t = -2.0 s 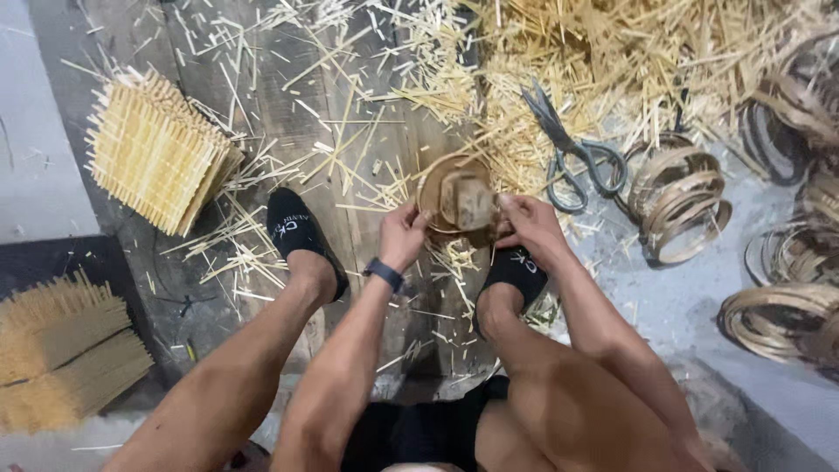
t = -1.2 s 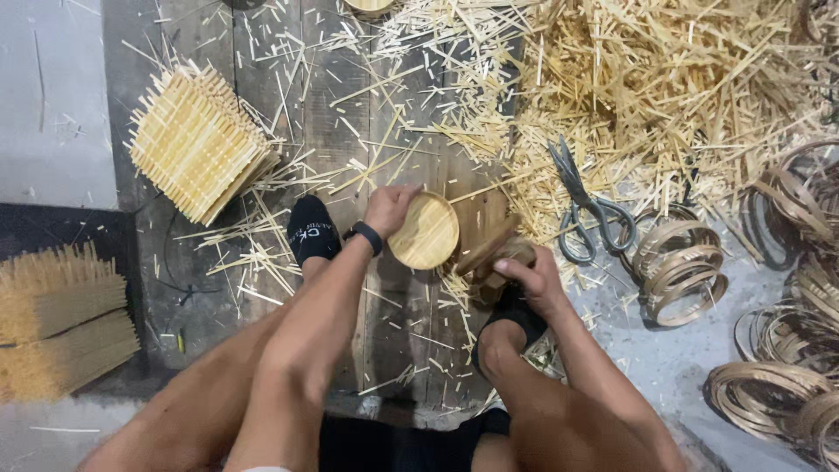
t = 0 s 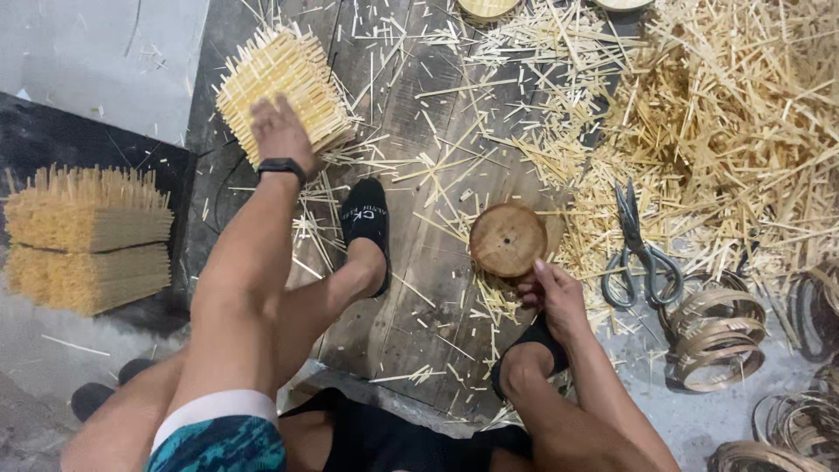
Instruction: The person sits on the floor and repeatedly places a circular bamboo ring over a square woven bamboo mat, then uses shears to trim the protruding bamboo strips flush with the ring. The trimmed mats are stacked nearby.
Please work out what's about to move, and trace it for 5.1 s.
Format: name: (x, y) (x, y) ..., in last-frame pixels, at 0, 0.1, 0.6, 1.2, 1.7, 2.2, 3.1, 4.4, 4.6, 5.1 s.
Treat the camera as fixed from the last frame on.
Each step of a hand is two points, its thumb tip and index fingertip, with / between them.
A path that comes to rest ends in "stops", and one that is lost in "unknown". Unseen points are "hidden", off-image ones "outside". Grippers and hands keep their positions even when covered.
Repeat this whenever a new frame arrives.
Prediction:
woven bamboo mat: (279, 94) (283, 92) (342, 113) (337, 114) (500, 215) (505, 241) stops
bamboo ring: hidden hidden hidden hidden hidden hidden (707, 384) (589, 316) (575, 389) (575, 350)
left hand: (318, 154)/(280, 95) (309, 150)/(277, 100) (367, 173)/(363, 142) (289, 108)/(283, 119) (440, 187)/(430, 176) (465, 227)/(459, 213) (423, 208)/(405, 184) (587, 256)/(591, 264) (594, 247)/(594, 295) (526, 207)/(538, 273)
right hand: (539, 262)/(527, 271) (541, 266)/(527, 279) (541, 271)/(529, 280) (526, 254)/(525, 251) (567, 248)/(549, 242) (529, 247)/(536, 238) (667, 399)/(694, 398) (623, 347)/(591, 331) (593, 336)/(579, 315) (547, 280)/(553, 275)

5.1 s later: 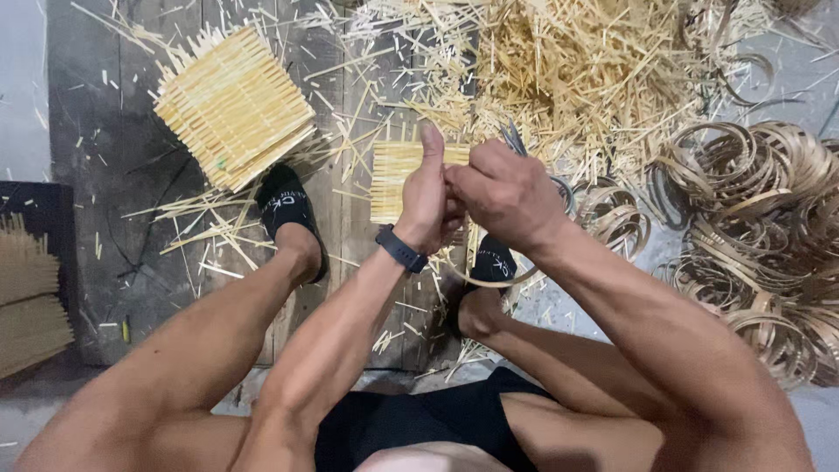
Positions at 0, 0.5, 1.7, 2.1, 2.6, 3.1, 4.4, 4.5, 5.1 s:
bamboo ring: (492, 236) (449, 173) (415, 191) (409, 196) (412, 197) (410, 200) (423, 189) (423, 188) hidden
left hand: (421, 130)/(447, 186) (401, 116)/(411, 134) (382, 182)/(377, 175) (379, 184)/(374, 178) (379, 189)/(371, 184) (383, 187)/(376, 183) (428, 150)/(419, 149) (427, 150)/(420, 151) (433, 166)/(429, 148)
right hand: (453, 181)/(456, 175) (505, 122)/(488, 152) (451, 183)/(455, 180) (446, 184)/(446, 182) (446, 186)/(447, 183) (444, 187)/(448, 184) (413, 210)/(412, 230) (430, 191)/(432, 208) (491, 144)/(489, 152)

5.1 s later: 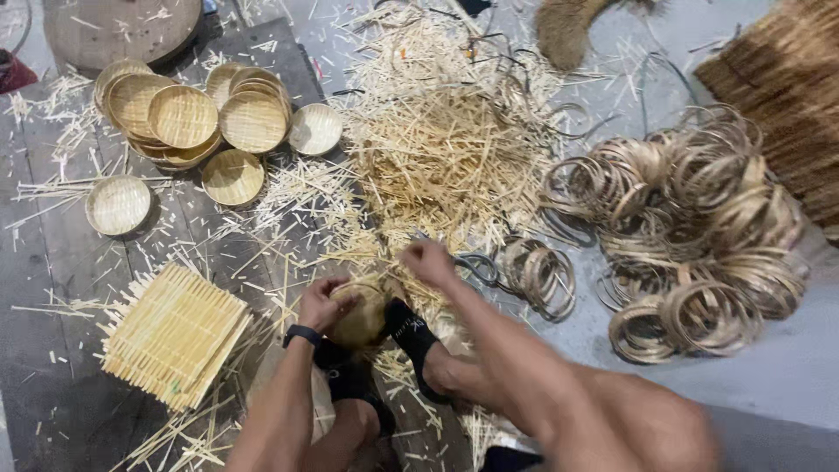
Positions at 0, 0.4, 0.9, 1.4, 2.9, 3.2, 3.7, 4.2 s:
round wooden mold with block handle: (358, 315) (362, 315) (363, 323) (375, 297) (387, 311) (385, 312) (377, 304) (366, 292)
large metal shears: (472, 266) (472, 266) (451, 269) (454, 285) (414, 289) (415, 289) (408, 283) (419, 279)
left hand: (360, 289)/(353, 276) (375, 352)/(378, 337) (372, 336)/(354, 303) (377, 314)/(366, 285) (386, 322)/(382, 290) (375, 331)/(370, 289) (392, 324)/(381, 288) (380, 314)/(378, 286)
right hand: (397, 252)/(400, 257) (479, 254)/(482, 250) (468, 286)/(468, 267) (451, 302)/(465, 293) (430, 304)/(444, 282) (439, 301)/(444, 279) (437, 292)/(437, 274) (435, 291)/(441, 273)

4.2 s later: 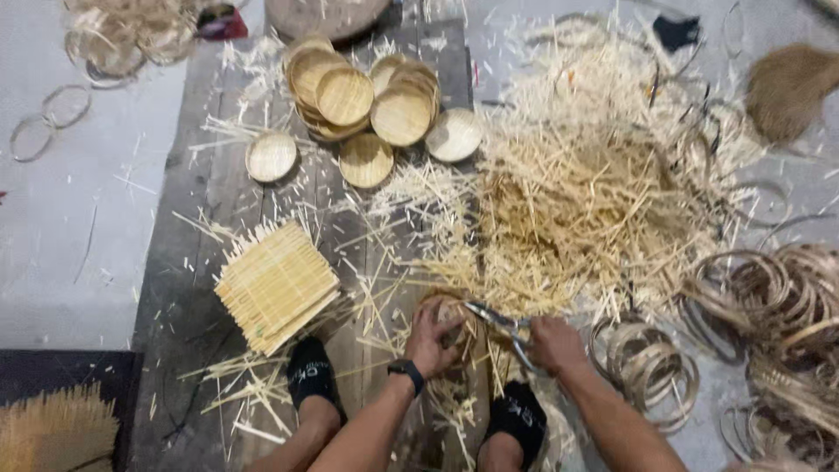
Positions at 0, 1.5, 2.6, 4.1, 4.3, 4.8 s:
round wooden mold with block handle: (447, 319) (455, 340) (458, 352) (492, 387) (488, 377) (445, 340)
woven bamboo mat: hidden hidden (458, 378) (413, 296) (355, 117) (353, 91)
large metal shears: (505, 326) (534, 328) (545, 336) stops
left hand: (453, 347)/(461, 318) (470, 357)/(447, 323) (430, 353)/(436, 349) (387, 270)/(392, 283) (389, 257)/(393, 252) (403, 313)/(399, 294)
right hand: (518, 346)/(531, 328) (528, 348)/(552, 342) (485, 357)/(481, 364) (510, 381)/(497, 372) (502, 373)/(489, 369) (463, 341)/(462, 338)

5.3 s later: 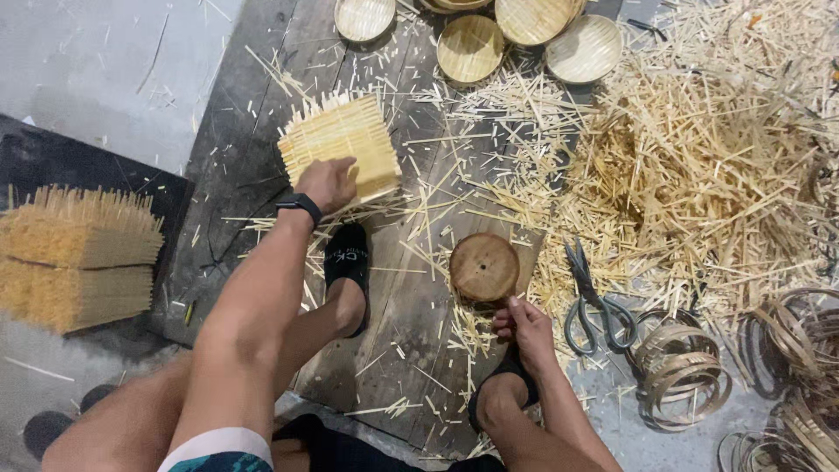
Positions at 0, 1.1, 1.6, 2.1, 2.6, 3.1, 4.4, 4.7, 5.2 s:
woven bamboo mat: (340, 148) (480, 277) (491, 279) stops
bamboo ring: hidden hidden (683, 414) (685, 435) (556, 340) hidden (503, 287) (502, 269) (492, 260)
left hand: (349, 172)/(349, 158) (440, 272)/(432, 257) (403, 250)/(388, 228) (520, 294)/(528, 265) (519, 269)/(537, 260) (512, 219)/(518, 290) (504, 218)/(484, 241) (486, 212)/(476, 229) (462, 242)/(457, 240)
right hand: (515, 299)/(502, 309) (509, 295)/(518, 291) (649, 418)/(668, 422) (686, 433)/(683, 423) (619, 356)/(605, 340) (513, 312)/(519, 302) (555, 233)/(565, 270) (540, 255)/(538, 263) (523, 262)/(534, 258)

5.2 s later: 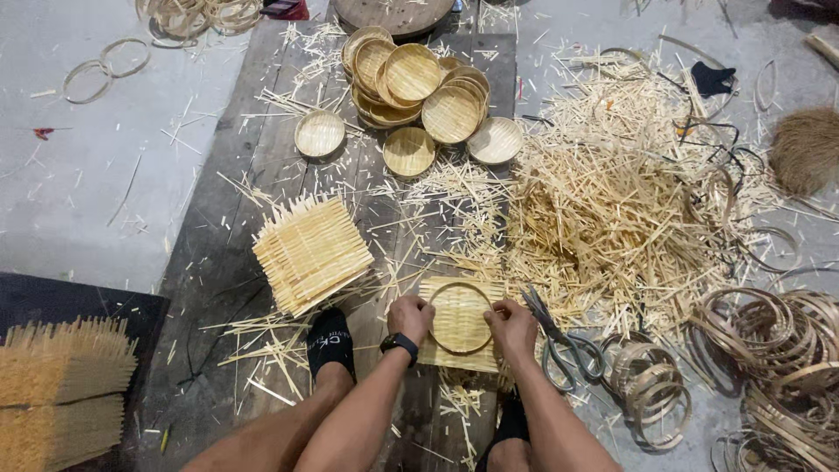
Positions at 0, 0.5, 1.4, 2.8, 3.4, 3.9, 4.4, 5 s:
round wooden mold with block handle: hidden hidden hidden hidden hidden (462, 322) (454, 333) (476, 336)
large metal shears: (556, 337) (556, 337) (556, 337) (556, 337) (556, 337) (556, 337) (549, 354) (523, 355)
left hand: (430, 307)/(426, 306) (428, 308)/(422, 304) (424, 321)/(420, 312) (467, 294)/(469, 294) (472, 290)/(466, 294) (449, 361)/(456, 351) (470, 345)/(461, 322) (486, 357)/(476, 312)
right hand: (487, 314)/(495, 308) (483, 316)/(490, 314) (485, 327)/(490, 321) (449, 354)/(450, 370) (482, 313)/(488, 324) (609, 352)/(616, 349) (557, 386)/(565, 370) (526, 379)/(552, 370)

